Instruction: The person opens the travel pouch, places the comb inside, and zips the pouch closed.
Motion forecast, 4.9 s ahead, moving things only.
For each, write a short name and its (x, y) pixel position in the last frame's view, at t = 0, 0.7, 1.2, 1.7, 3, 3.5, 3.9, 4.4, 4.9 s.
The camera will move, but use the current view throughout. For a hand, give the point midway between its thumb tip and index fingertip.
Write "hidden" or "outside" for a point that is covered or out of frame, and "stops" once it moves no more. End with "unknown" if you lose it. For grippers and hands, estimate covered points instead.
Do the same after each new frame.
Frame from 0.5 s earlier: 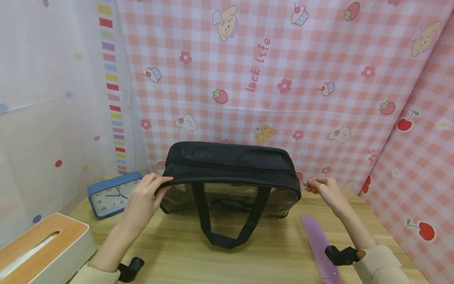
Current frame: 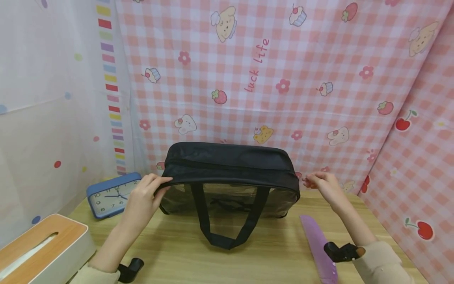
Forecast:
right hand: (300, 175) (295, 168) (292, 168) (287, 166) (263, 160) (259, 159) (246, 159) (233, 160) (220, 161)

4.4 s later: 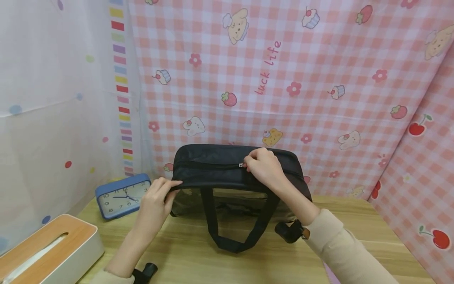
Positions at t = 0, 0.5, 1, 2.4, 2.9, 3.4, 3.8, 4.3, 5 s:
purple plastic comb: (329, 270) (329, 270) (329, 270) (329, 270) (338, 257) (352, 223) (368, 188) (351, 164) (270, 183)
left hand: (182, 185) (181, 186) (181, 186) (209, 175) (236, 169) (236, 168) unknown
right hand: (243, 163) (231, 164) (216, 165) (333, 230) (331, 262) unknown

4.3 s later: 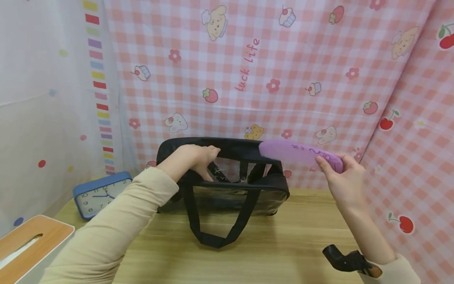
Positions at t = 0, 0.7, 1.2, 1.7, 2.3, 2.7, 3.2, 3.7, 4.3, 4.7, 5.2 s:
purple plastic comb: (301, 154) (234, 174) (197, 215) stops
right hand: (312, 159) (249, 169) (244, 165) (204, 166) (175, 175) (181, 164) (187, 158) (195, 155) (216, 153) (233, 153) (257, 154)

